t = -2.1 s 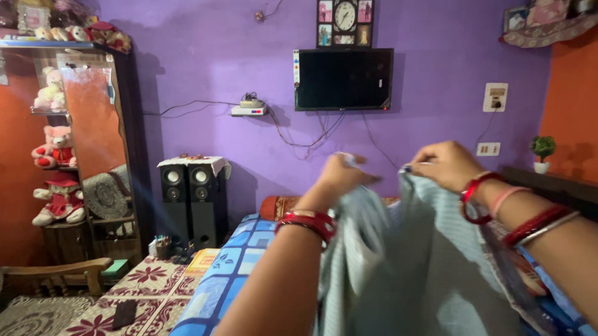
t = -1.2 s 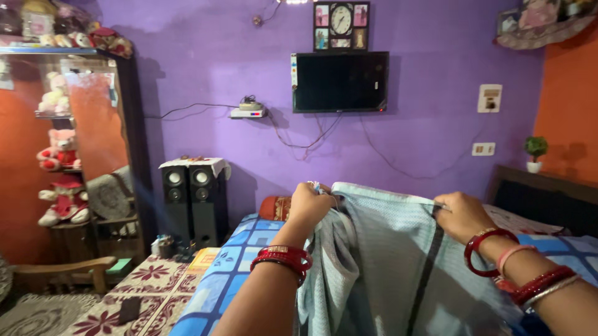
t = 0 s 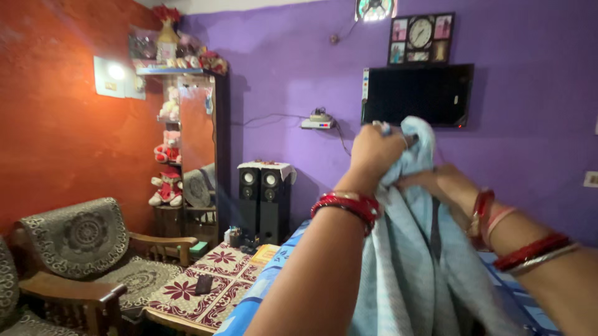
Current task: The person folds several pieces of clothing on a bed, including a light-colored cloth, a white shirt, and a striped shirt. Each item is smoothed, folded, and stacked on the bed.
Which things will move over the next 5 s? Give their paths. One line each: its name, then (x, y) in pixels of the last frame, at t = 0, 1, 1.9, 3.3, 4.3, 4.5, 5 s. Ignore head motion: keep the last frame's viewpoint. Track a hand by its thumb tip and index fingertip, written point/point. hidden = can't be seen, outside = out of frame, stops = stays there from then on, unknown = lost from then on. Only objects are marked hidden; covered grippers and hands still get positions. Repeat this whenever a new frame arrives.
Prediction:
light blue striped cloth: (420, 243) outside outside outside outside outside outside
left hand: (410, 142)/(393, 142) (390, 279)/(393, 283) (422, 284)/(420, 280) (422, 298)/(421, 296) (409, 308)/(411, 293) (423, 321)/(423, 304) outside
right hand: (399, 189)/(404, 185) (419, 280)/(418, 284) (446, 296)/(443, 287) (440, 304)/(434, 295) (438, 306)/(435, 307) (449, 312)/(447, 308) (453, 303)/(448, 305)

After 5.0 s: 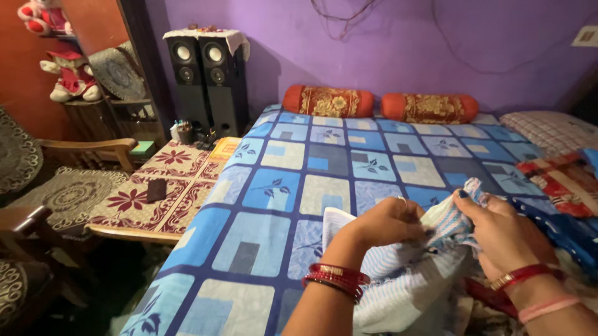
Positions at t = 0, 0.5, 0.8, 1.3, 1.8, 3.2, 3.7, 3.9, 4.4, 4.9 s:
light blue striped cloth: (425, 271) (421, 226) (435, 198) (504, 151) (597, 117) (503, 89) (466, 91) (436, 85) (400, 83) (389, 136)
left hand: (431, 234)/(427, 233) (432, 171)/(426, 168) (426, 139)/(426, 131) (473, 97)/(462, 97) (540, 80)/(532, 65) (477, 45)/(471, 25) (405, 103)/(387, 100) (370, 56)/(348, 45) outside (312, 120)/(314, 115)
right hand: (457, 196)/(448, 199) (469, 119)/(464, 127) (437, 126)/(441, 114) (548, 44)/(539, 26) outside outside outside outside (455, 22)/(454, 10) (443, 50)/(443, 39)

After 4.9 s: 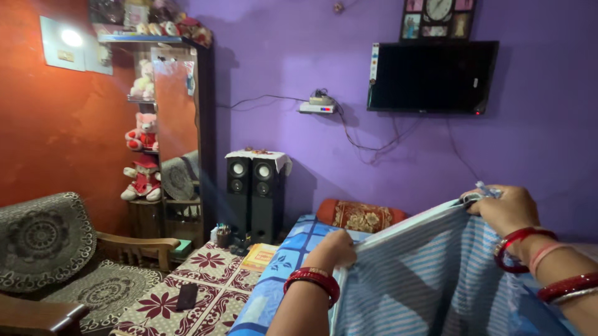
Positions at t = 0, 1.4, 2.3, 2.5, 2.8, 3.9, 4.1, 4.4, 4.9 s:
light blue striped cloth: (432, 280) (435, 312) (447, 305) (451, 307) (463, 301) (530, 283) (572, 309) outside (596, 285)
left hand: (352, 251)/(353, 246) (399, 278)/(400, 270) (340, 235)/(341, 228) (341, 236)/(348, 223) (378, 238)/(359, 220) (345, 177)/(346, 175) (383, 217)/(380, 217) (355, 242)/(342, 242) (389, 194)/(328, 179)
right hand: (476, 208)/(474, 197) (437, 242)/(435, 233) (536, 211)/(540, 206) (542, 214)/(546, 209) (571, 204)/(577, 212) outside outside outside outside

